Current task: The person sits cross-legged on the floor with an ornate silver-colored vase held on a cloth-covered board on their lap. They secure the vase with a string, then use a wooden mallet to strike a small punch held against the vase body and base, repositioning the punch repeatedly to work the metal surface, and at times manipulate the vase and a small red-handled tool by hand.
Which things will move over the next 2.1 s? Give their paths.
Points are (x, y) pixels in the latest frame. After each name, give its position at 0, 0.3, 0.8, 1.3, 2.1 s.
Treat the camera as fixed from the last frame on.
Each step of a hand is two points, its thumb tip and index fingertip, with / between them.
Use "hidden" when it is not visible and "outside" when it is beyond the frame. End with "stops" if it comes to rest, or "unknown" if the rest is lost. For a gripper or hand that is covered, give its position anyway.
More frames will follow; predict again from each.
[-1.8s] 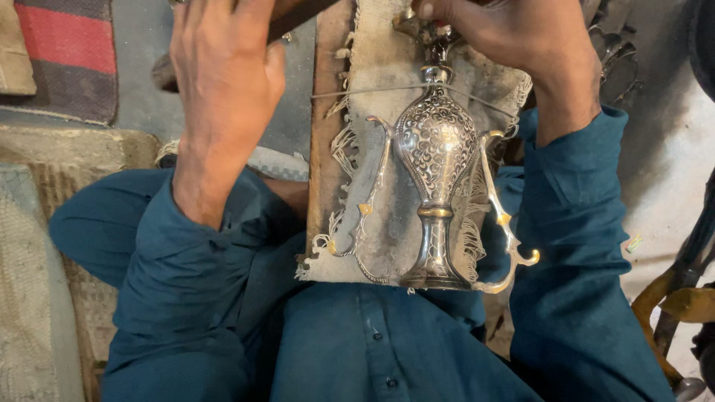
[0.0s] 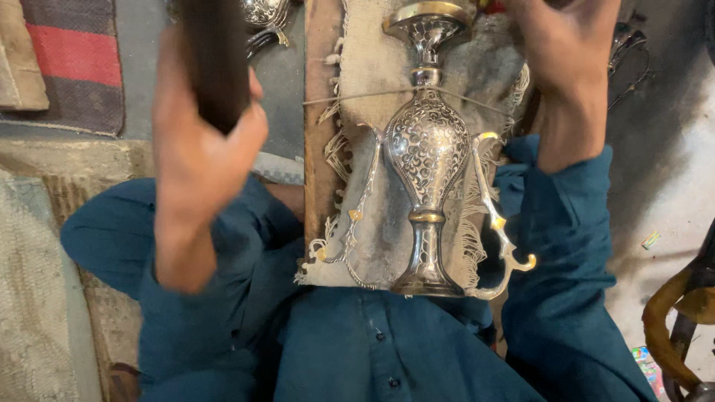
wooden stick mallet: (216, 50) (147, 80) (214, 73) (264, 69) hidden
small metal punch with red grip: (495, 7) (462, 26) (462, 27) stops
left hand: (257, 99)/(228, 44) (292, 144)/(253, 93) (279, 158)/(244, 125) (282, 139)/(251, 87) (286, 19)/outside
right hand: outside (471, 2)/outside (474, 6)/(470, 9) (477, 13)/(481, 6) (476, 16)/outside

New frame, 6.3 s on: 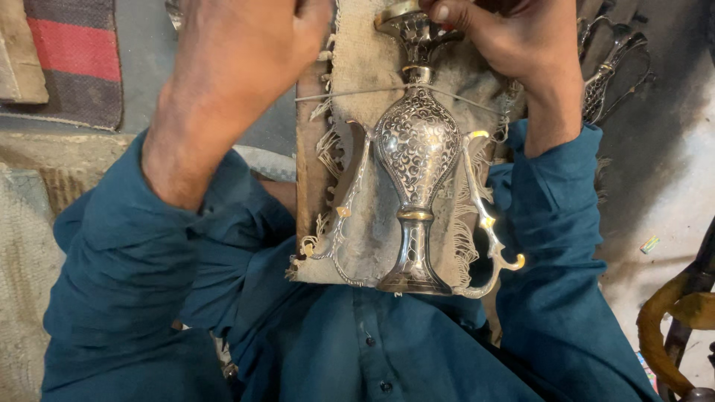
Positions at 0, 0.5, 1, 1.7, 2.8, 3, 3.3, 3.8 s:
wooden stick mallet: hidden outside outside (293, 8) (337, 11) (335, 6) outside (344, 3)
small metal punch with red grip: (431, 9) (428, 6) (423, 12) (417, 16) (409, 18) stops
right hand: (452, 5)/(444, 11) (443, 7)/(442, 4) (445, 9)/(440, 7) (438, 21)/(433, 16) (435, 26)/(428, 25) (436, 25)/(430, 30) (427, 25)/(424, 24) (429, 29)/(429, 23)

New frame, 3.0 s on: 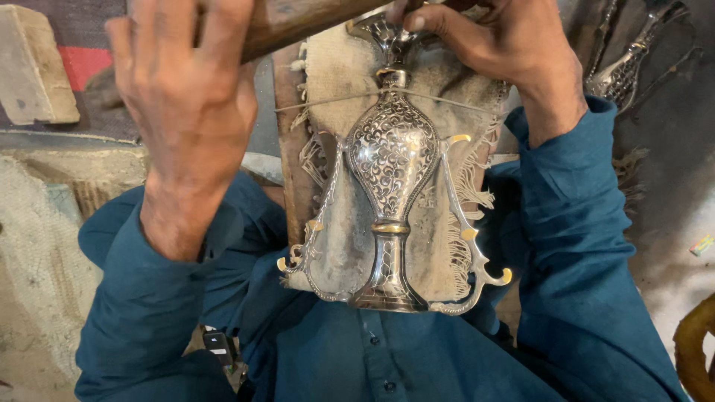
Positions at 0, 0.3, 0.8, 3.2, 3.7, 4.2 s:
ornate silver two-handled vase: (392, 156) (392, 156) (392, 156) (392, 156) (392, 157) (439, 128)
wooden stick mallet: (274, 25) (242, 21) (277, 22) (277, 293) (294, 315) (294, 315)
small metal punch with red grip: (399, 15) (397, 17) (397, 16) hidden (466, 263) (453, 268)
thin string loop: (373, 93) (373, 93) (373, 93) (373, 93) (373, 93) (393, 37)
left hand: (232, 78)/(233, 5) (229, 79)/(223, 7) (222, 76)/outside (268, 308)/(271, 278) (281, 43)/outside outside
right hand: (429, 20)/(423, 25) (420, 20)/(417, 19) (424, 23)/(423, 18) outside/(540, 29) (527, 240)/(476, 207) (484, 232)/(469, 181)

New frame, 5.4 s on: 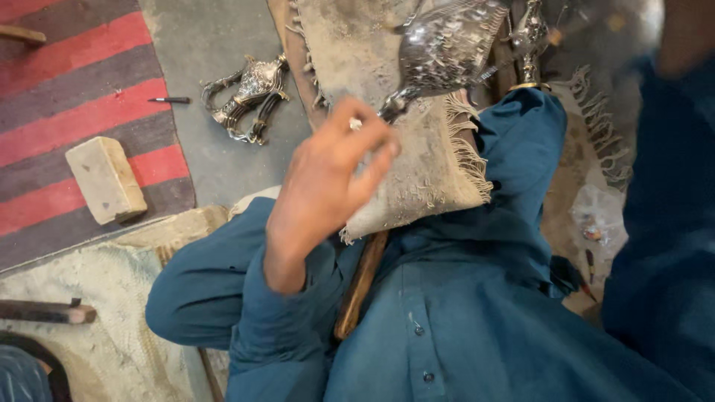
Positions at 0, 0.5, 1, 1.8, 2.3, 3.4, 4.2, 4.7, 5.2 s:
ornate silver two-handled vase: (458, 42) (378, 59) (375, 61) (391, 90) (395, 94) (393, 101) stops
wooden stick mallet: (362, 281) (362, 281) (362, 281) hidden hidden (348, 290) (309, 205) (340, 190) (348, 182)
small metal punch with red grip: hidden hidden hidden hidden hidden (399, 145) (390, 159) (391, 162) (396, 167)
thin string loop: hidden (426, 119) (417, 102) (370, 135) stops
left hand: (387, 159)/(387, 146) (390, 160)/(388, 156) (384, 145)/(376, 111) (391, 219)/(406, 193) (403, 216)/(398, 199) (350, 302)/(330, 290) (343, 241)/(324, 219) (341, 226)/(322, 180) (333, 213)/(316, 161)

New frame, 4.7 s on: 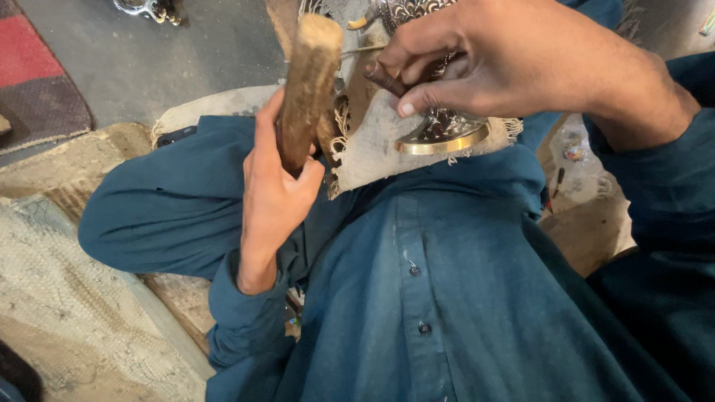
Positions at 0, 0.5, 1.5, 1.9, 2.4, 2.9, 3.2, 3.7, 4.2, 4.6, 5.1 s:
wooden stick mallet: (307, 106) (320, 100) (301, 104) (288, 109) (247, 106) (219, 98) (301, 102) (299, 94) (244, 103) (215, 118) (148, 244)
small metal punch with red grip: (388, 82) (392, 88) (382, 93) (375, 97) (375, 88) (378, 88) (379, 88) (377, 91) (368, 92) (365, 95) (407, 48)
left hand: (312, 156)/(282, 94) (301, 142)/(275, 73) (285, 139)/(262, 86) (280, 141)/(242, 83) (280, 142)/(246, 98) (288, 149)/(231, 90) (293, 141)/(265, 85) (284, 141)/(256, 85) (281, 138)/(238, 75) (272, 141)/(228, 83) (279, 172)/(206, 140)
right hand: (412, 112)/(388, 70) (416, 114)/(395, 83) (404, 119)/(380, 83) (403, 117)/(374, 81) (400, 114)/(369, 72) (410, 115)/(384, 79) (408, 117)/(386, 82) (405, 112)/(379, 78) (399, 112)/(366, 78) (393, 117)/(360, 83) (416, 88)/(402, 49)

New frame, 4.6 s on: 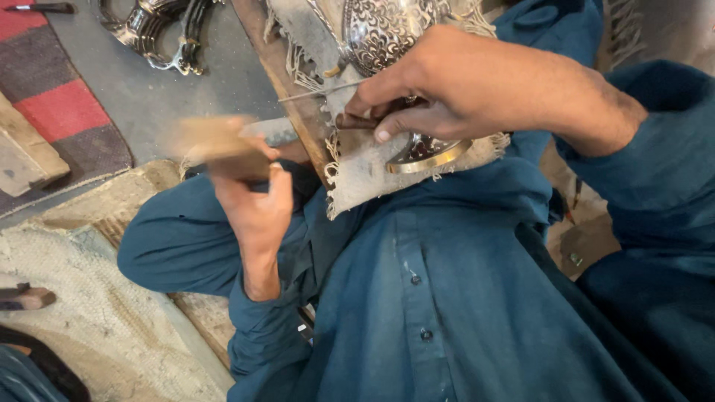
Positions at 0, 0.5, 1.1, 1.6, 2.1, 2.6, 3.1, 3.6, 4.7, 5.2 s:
wooden stick mallet: (229, 151) (168, 261) (262, 135) (235, 109) (305, 103) (291, 98) (252, 87) (316, 92) (311, 87) (293, 81)
small metal punch with red grip: (357, 122) (391, 78) (396, 84) (393, 84) (394, 87) (387, 82) (394, 75) (397, 88) (395, 81) (388, 78)
left hand: (282, 168)/(240, 120) (283, 195)/(217, 171) (291, 180)/(265, 150) (284, 157)/(242, 110) (275, 144)/(252, 82) (272, 140)/(244, 77) (270, 138)/(229, 84) (287, 139)/(266, 69) (285, 127)/(275, 65) (279, 128)/(253, 65)
right hand: (384, 140)/(352, 111) (403, 111)/(387, 78) (407, 112)/(393, 71) (407, 112)/(393, 71) (404, 112)/(395, 76) (405, 114)/(394, 77) (402, 106)/(391, 62) (404, 111)/(393, 67) (402, 104)/(396, 69) (400, 108)/(398, 73)

